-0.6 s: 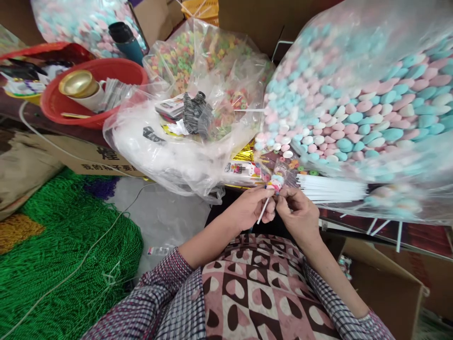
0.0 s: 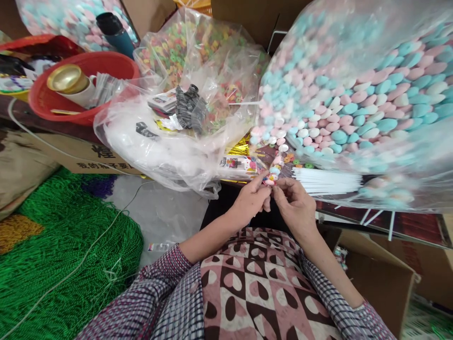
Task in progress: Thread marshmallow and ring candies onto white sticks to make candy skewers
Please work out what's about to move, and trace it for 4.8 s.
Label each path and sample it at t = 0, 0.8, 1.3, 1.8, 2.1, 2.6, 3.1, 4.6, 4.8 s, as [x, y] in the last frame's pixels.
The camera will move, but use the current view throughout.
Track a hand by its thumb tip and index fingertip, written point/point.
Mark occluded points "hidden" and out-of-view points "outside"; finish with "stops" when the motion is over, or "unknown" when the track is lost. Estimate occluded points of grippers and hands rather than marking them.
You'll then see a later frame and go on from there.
wrapped pink-ended candy skewer: [274, 172] [274, 173] [275, 172] [275, 174] [278, 178] [267, 171] [265, 166] [262, 165] [296, 187]
left hand: [271, 188]/[270, 171] [273, 184]/[272, 171] [272, 185]/[272, 171] [271, 186]/[271, 171] [265, 185]/[268, 177] [260, 177]/[258, 172] [253, 178]/[256, 175] [274, 182]/[280, 185] [298, 208]/[284, 219]
right hand: [274, 187]/[275, 183] [279, 188]/[275, 186] [277, 187]/[275, 183] [279, 191]/[275, 191] [273, 196]/[269, 198] [257, 188]/[255, 193] [262, 186]/[258, 192] [290, 179]/[280, 174] [298, 182]/[278, 173]

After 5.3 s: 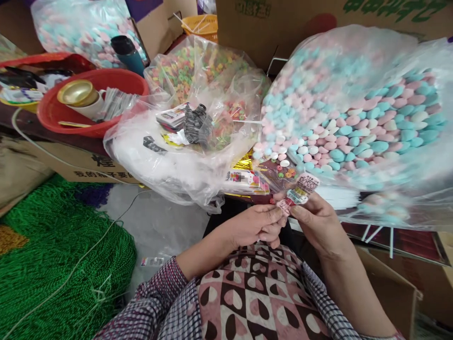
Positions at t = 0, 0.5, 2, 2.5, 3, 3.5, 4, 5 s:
wrapped pink-ended candy skewer: [293, 198] [227, 161] [237, 164] [257, 166] [261, 169] [275, 175] [276, 176] [264, 177]
left hand: [290, 208]/[285, 224] [232, 171]/[234, 182] [243, 172]/[243, 180] unknown
right hand: [290, 204]/[286, 192] [256, 162]/[250, 160] [254, 174]/[252, 176] [260, 184]/[254, 185] [264, 186]/[258, 187] [267, 188]/[266, 188] [268, 189]/[271, 197] [262, 195]/[261, 206]

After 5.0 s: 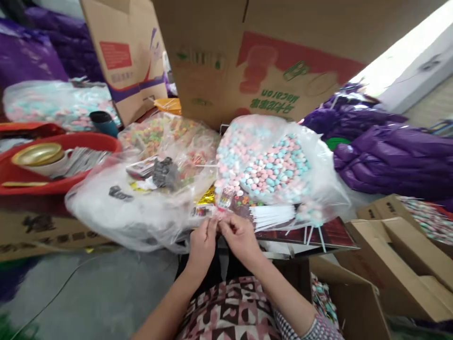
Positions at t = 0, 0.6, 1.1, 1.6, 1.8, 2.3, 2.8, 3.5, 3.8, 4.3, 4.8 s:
wrapped pink-ended candy skewer: [222, 207] [234, 213] [232, 207] [231, 209] [230, 207] [308, 272] hidden hidden hidden hidden hidden
clear printed candy wrapper: hidden hidden hidden hidden hidden hidden hidden hidden [209, 215] [210, 219] [226, 210]
left hand: [215, 219]/[215, 232] [210, 225]/[225, 205] [238, 253]/[254, 254] [227, 213]/[223, 234] [231, 213]/[230, 221] [263, 265]/[273, 263] [230, 226]/[236, 221] [212, 220]/[220, 216] [202, 212]/[206, 206] [205, 210]/[204, 212] [221, 210]/[221, 211]
right hand: [221, 221]/[222, 232] [228, 222]/[232, 232] [241, 206]/[236, 211] [240, 214]/[237, 222] [242, 222]/[238, 230] [329, 258]/[309, 256] [392, 285]/[385, 270] [270, 254]/[262, 251] [248, 239]/[241, 237] [237, 234]/[232, 236] [232, 205]/[233, 205]

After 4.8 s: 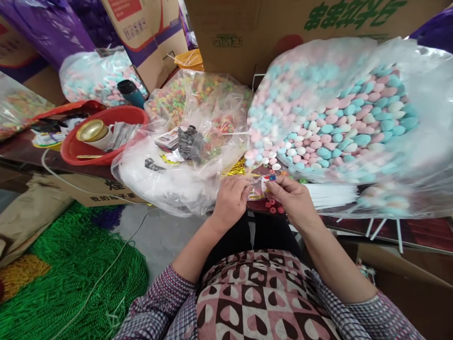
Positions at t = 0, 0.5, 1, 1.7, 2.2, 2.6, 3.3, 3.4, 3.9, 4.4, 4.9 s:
blue-ended candy skewer: hidden hidden hidden [404, 197] [426, 206] outside [332, 208] [325, 206] [321, 210] [313, 218] [306, 216]
clear printed candy wrapper: [258, 186] [273, 193] [276, 196] [277, 193] [277, 191] [285, 188] [277, 190] [275, 190] [276, 198] [267, 200] [268, 200]
left hand: [252, 186]/[252, 187] [276, 194]/[271, 194] [280, 191]/[267, 206] [293, 192]/[284, 195] [288, 187]/[282, 191] [289, 185]/[283, 187] [271, 183]/[273, 188] [270, 184]/[271, 187] [273, 192]/[276, 193] [269, 193]/[271, 196] [268, 197]/[272, 198]
right hand: [266, 182]/[266, 181] [286, 189]/[287, 197] [295, 192]/[292, 202] [417, 222]/[400, 222] [448, 232]/[431, 232] outside [369, 235]/[361, 233] [363, 232]/[355, 232] [357, 230]/[350, 226] [350, 234]/[343, 229] [341, 231]/[338, 231]

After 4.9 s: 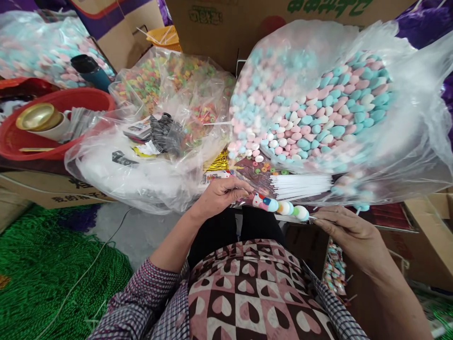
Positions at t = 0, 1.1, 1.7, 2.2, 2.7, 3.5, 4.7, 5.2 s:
blue-ended candy skewer: [285, 208] [274, 214] [264, 203] [266, 192] [253, 181] [253, 181] [240, 179] [236, 182]
clear printed candy wrapper: [248, 195] [244, 199] [236, 185] [249, 165] [239, 147] [244, 148] [231, 161] [225, 171]
left hand: [248, 191]/[253, 192] [248, 195]/[255, 189] [236, 175]/[253, 180] [264, 184]/[269, 176] [245, 163]/[249, 141] [248, 170]/[255, 155] [251, 168]/[248, 177] [236, 158]/[234, 168]
right hand: [315, 220]/[313, 220] [300, 223]/[298, 226] [284, 216]/[277, 223] [278, 210]/[270, 219] [268, 203]/[259, 214] [264, 203]/[254, 209] [253, 205]/[247, 216] [256, 203]/[253, 204]

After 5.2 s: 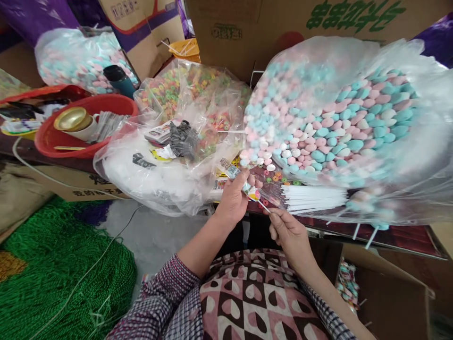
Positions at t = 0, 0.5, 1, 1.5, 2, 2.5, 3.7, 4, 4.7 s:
blue-ended candy skewer: [249, 190] [251, 184] [245, 194] [264, 175] [263, 176] [264, 178] [246, 193] [247, 192] [256, 195]
clear printed candy wrapper: [239, 178] [241, 175] [242, 185] [262, 166] [262, 167] [263, 169] [238, 180] [241, 180] [255, 182]
left hand: [252, 167]/[248, 176] [235, 157]/[238, 158] [243, 163]/[248, 174] [266, 195]/[256, 193] [256, 193]/[258, 192] [260, 194]/[260, 199] [249, 175]/[255, 177] [246, 178]/[257, 183] [259, 189]/[267, 193]
right hand: [269, 213]/[264, 213] [274, 211]/[272, 208] [262, 216]/[259, 225] [269, 209]/[267, 212] [265, 213]/[264, 217] [265, 213]/[264, 217] [262, 216]/[256, 223] [266, 213]/[258, 218] [267, 203]/[263, 208]

